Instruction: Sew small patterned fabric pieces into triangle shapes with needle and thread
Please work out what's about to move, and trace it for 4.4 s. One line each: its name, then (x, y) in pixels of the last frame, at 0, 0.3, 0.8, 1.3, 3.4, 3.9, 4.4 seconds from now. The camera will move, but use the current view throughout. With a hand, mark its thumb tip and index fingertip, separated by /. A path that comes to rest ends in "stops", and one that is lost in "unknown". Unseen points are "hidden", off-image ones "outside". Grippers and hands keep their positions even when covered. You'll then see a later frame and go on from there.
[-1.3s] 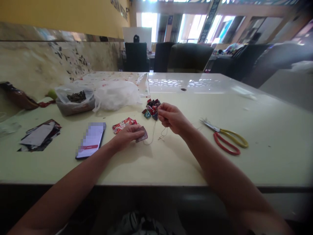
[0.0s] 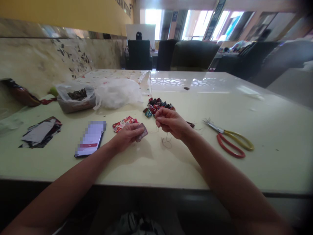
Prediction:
small purple patterned fabric piece: (142, 132) (145, 134) (143, 133) (143, 132) hidden (97, 142) (135, 127)
sewing needle with thread: (156, 120) (155, 121) (167, 111) (149, 126) (161, 137) (204, 121) hidden
right hand: (156, 119)/(158, 117) (156, 118)/(158, 116) (168, 108)/(170, 106) (150, 126)/(149, 128) (173, 126)/(174, 128) (208, 113)/(211, 115) unknown

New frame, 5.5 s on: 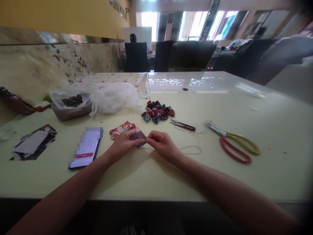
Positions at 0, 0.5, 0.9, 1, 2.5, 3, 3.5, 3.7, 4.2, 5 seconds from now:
small purple patterned fabric piece: (139, 138) (139, 139) (139, 142) (139, 142) (139, 140) (139, 141) (140, 143) (139, 143) (138, 141) (140, 145)
left hand: (147, 140)/(143, 141) (146, 141)/(142, 144) (149, 143)/(144, 145) (149, 143)/(144, 145) (147, 138)/(143, 142) (146, 139)/(143, 144) (147, 142)/(145, 145) (147, 141)/(144, 144) (144, 140)/(142, 143) (150, 145)/(146, 147)

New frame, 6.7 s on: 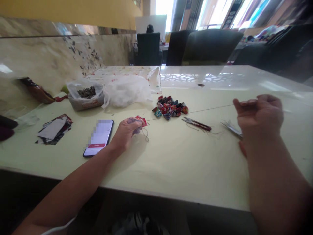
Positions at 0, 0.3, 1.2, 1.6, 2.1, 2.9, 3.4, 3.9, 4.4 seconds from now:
small purple patterned fabric piece: (135, 126) (132, 124) (146, 133) (146, 134) (145, 133) (143, 132) (145, 133) (148, 135) (149, 135)
sewing needle with thread: (255, 101) (276, 107) (156, 136) (163, 132) (168, 128) (170, 126) (167, 129) (160, 134) (160, 135)
left hand: (143, 123)/(142, 123) (139, 120)/(137, 121) (155, 132)/(155, 133) (154, 132)/(155, 133) (153, 130)/(153, 132) (152, 129)/(151, 130) (155, 130)/(154, 130) (157, 133)/(155, 133) (158, 134)/(156, 135)
right hand: (250, 103)/(264, 96) (275, 111)/(284, 102) (157, 138)/(156, 139) (163, 134)/(166, 137) (169, 129)/(172, 133) (172, 127)/(176, 132) (168, 128)/(169, 132) (163, 134)/(161, 139) (164, 136)/(163, 140)

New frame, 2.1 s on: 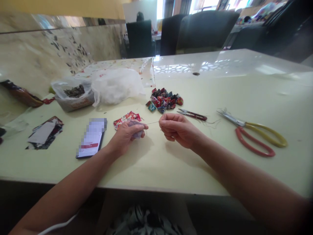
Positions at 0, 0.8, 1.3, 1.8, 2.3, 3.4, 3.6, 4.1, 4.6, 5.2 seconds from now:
small purple patterned fabric piece: (137, 129) (136, 128) (137, 129) (140, 131) (141, 130) (143, 131) stops
sewing needle with thread: (159, 121) (162, 119) (159, 123) (153, 129) stops
left hand: (145, 125)/(145, 127) (144, 125)/(143, 125) (147, 125)/(146, 125) (149, 128)/(148, 128) (151, 128)/(149, 130) stops
right hand: (161, 122)/(164, 127) (163, 121)/(168, 125) (161, 122)/(162, 126) (156, 129)/(155, 134) (157, 130)/(156, 135) (156, 130)/(151, 130) (156, 130)/(152, 130) (155, 130)/(152, 130) stops

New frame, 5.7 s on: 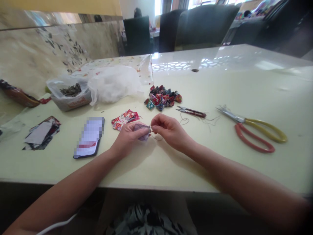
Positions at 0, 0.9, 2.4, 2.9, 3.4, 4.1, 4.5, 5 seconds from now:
small purple patterned fabric piece: (142, 132) (144, 133) (133, 126) (137, 128) (138, 129) (139, 131) (139, 128) (142, 130)
sewing needle with thread: (151, 127) (149, 129) (196, 95) (190, 93) (156, 124) (155, 125) (157, 117) (151, 127)
left hand: (150, 128)/(149, 129) (149, 135)/(147, 139) (141, 123)/(140, 125) (144, 127)/(143, 128) (145, 127)/(143, 129) (147, 129)/(146, 129) (146, 124)/(146, 123) (150, 127)/(149, 127)
right hand: (152, 127)/(154, 128) (153, 128)/(150, 135) (187, 96)/(188, 98) (192, 91)/(189, 93) (154, 126)/(165, 132) (154, 125)/(163, 132) (156, 118)/(159, 119) (150, 127)/(151, 128)

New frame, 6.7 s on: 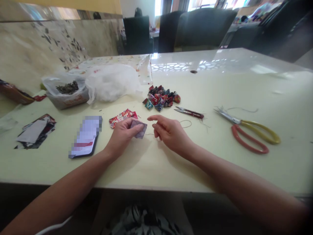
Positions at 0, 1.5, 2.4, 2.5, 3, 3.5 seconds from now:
right hand: (154, 125)/(148, 124) (155, 127)/(155, 132) (153, 126)/(154, 131) (153, 126)/(153, 131) stops

